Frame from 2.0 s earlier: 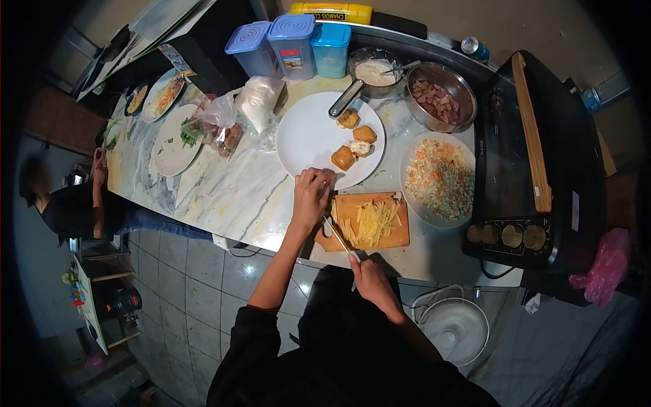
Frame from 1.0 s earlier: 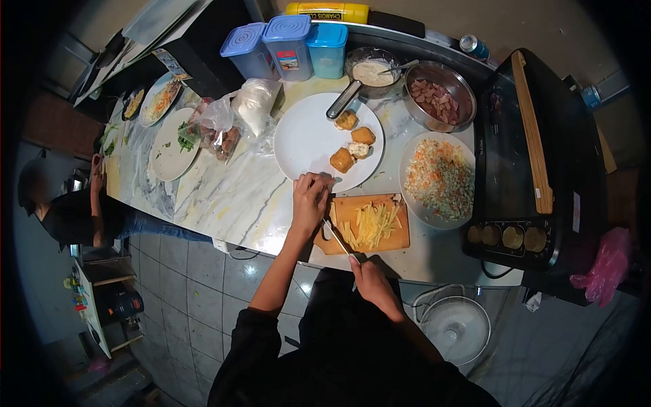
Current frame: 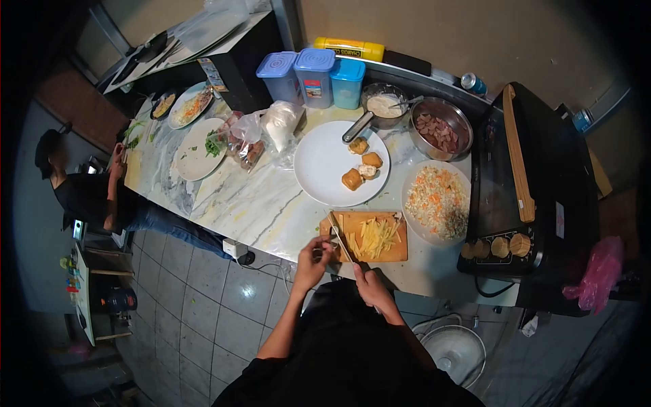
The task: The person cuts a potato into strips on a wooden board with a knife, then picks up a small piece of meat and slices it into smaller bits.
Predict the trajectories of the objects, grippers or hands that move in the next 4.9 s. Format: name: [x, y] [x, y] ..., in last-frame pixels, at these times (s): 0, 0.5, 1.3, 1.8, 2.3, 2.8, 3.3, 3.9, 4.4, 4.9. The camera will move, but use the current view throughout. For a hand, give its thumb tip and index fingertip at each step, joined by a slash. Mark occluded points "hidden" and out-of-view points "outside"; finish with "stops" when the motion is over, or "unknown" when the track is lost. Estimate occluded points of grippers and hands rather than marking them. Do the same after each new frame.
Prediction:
kitchen knife: [346, 251] [345, 245] [352, 248] [361, 244] [357, 244] [356, 250] [348, 253] stops
left hand: [331, 249]/[329, 238] [343, 245]/[349, 239] [339, 242]/[344, 237] [342, 243]/[339, 234] [340, 247]/[335, 247] [339, 251]/[334, 249] [337, 253]/[333, 244] stops
right hand: [355, 266]/[362, 287] [360, 262]/[362, 288] [364, 257]/[366, 283] [371, 253]/[371, 280] [369, 258]/[371, 281] [368, 266]/[374, 293] [358, 271]/[363, 292] [358, 270]/[362, 287] [356, 270]/[359, 284] [357, 270]/[359, 281]

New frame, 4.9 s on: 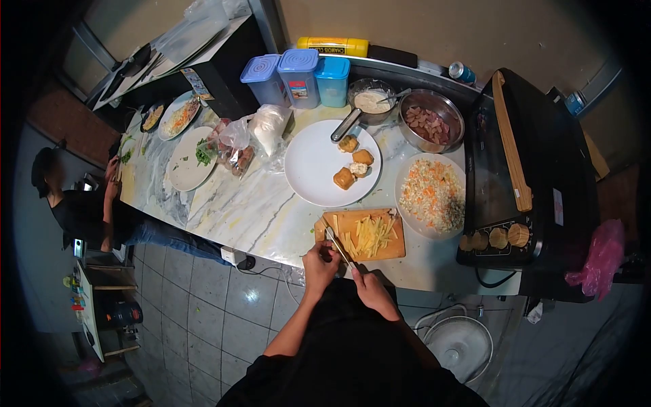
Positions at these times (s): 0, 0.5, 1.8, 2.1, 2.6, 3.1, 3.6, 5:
kitchen knife: [342, 252] [343, 251] [343, 254] [343, 253] [343, 254] [343, 251] [351, 254] [346, 234]
right hand: [354, 269]/[357, 280] [356, 268]/[364, 284] [356, 269]/[361, 282] [356, 271]/[358, 283] [355, 272]/[362, 287] [354, 266]/[362, 283] [363, 268]/[370, 293] [346, 262]/[351, 261]

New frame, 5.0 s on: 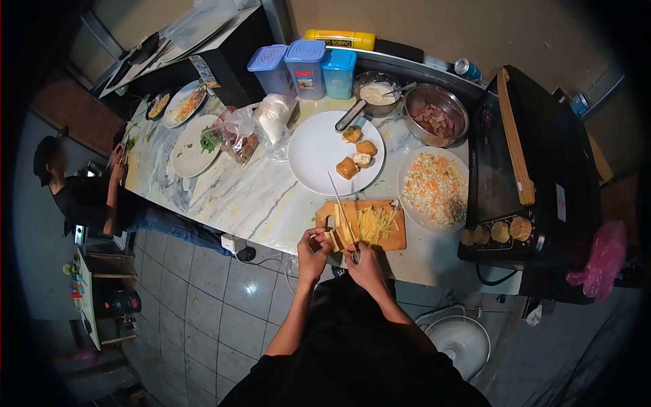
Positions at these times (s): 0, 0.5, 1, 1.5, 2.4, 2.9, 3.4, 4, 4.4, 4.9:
kitchen knife: [347, 224] [328, 210] [369, 209] [405, 207] [407, 210] [379, 237] [346, 253] stops
left hand: [330, 243]/[324, 230] [322, 242]/[320, 232] [335, 238]/[335, 228] [378, 224]/[379, 213] [376, 220]/[374, 208] [333, 237]/[327, 226] [331, 237]/[327, 234] [336, 232]/[331, 230] [337, 238]/[333, 232] [336, 242]/[332, 234]
right hand: [346, 251]/[351, 251] [338, 240]/[344, 236] [359, 235]/[363, 235] [389, 229]/[390, 227] [384, 228]/[385, 235] [371, 250]/[371, 251] [356, 271]/[352, 291] [360, 266]/[357, 287] stops

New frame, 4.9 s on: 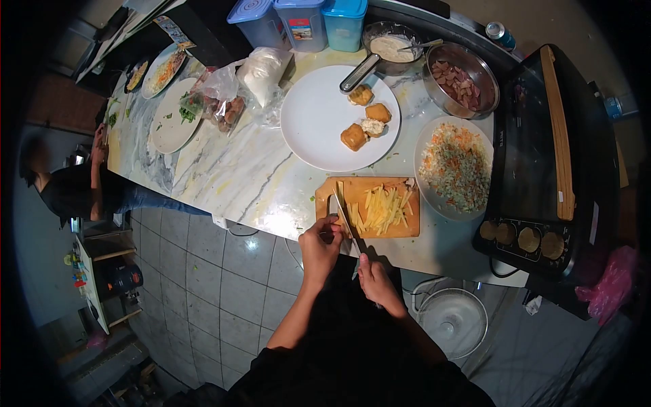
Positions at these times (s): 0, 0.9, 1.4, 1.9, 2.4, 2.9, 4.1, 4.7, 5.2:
left hand: [340, 229]/[335, 219] [333, 216]/[331, 207] [339, 218]/[336, 213] [334, 222]/[333, 213] stops

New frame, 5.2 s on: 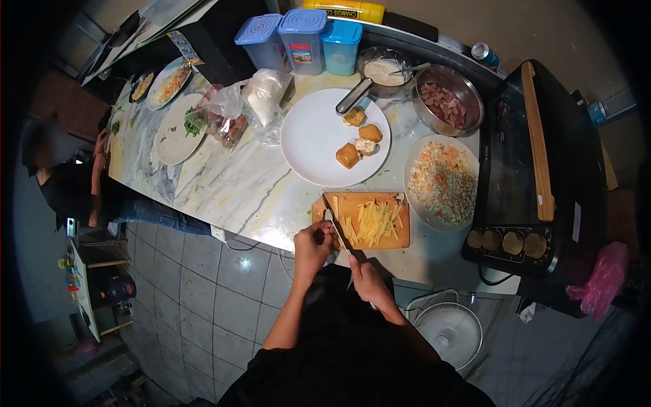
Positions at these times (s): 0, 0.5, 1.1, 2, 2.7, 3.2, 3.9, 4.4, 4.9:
kitchen knife: [344, 239] [351, 240] [355, 240] [370, 234] [390, 220] [403, 217] [410, 211] [415, 218] [418, 216]
potato slice: [337, 238] [342, 237] [346, 238] [352, 247] [361, 238] [366, 238] [374, 243] stops
left hand: [327, 232]/[327, 225] [334, 232]/[330, 226] [340, 239]/[333, 229] [344, 241]/[344, 233] [356, 237]/[359, 227] [361, 231]/[362, 222] [370, 235]/[369, 225] [372, 238]/[371, 227] [373, 242]/[373, 233]
right hand: [352, 257]/[359, 278] [360, 259]/[364, 281] [366, 260]/[369, 283] [358, 260]/[360, 265] [362, 250]/[364, 252] [370, 246]/[370, 251] [376, 237]/[376, 239] [381, 238]/[380, 241] [382, 240]/[383, 242]

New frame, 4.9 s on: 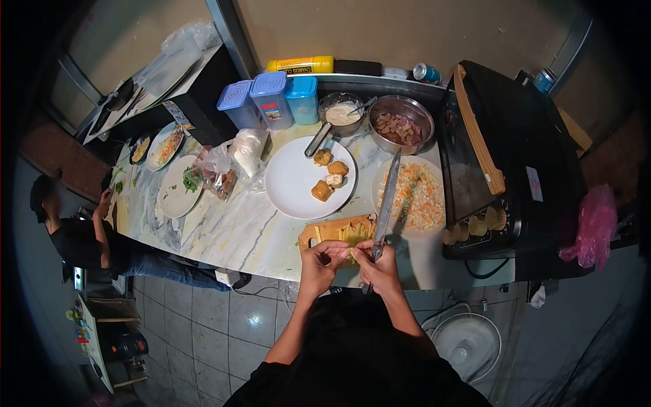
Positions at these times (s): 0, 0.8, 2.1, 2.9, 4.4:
kitchen knife: [381, 224] [381, 224] [346, 247] stops
potato slice: [352, 253] [352, 252] [331, 245] stops
left hand: [347, 252]/[347, 245] [344, 247]/[346, 240] [336, 245]/[326, 235] [336, 247]/[322, 236] [334, 251]/[323, 240]
right hand: [355, 250]/[356, 251] [361, 248]/[360, 250] [344, 277]/[350, 285] [343, 278]/[350, 287] [343, 281]/[351, 292]

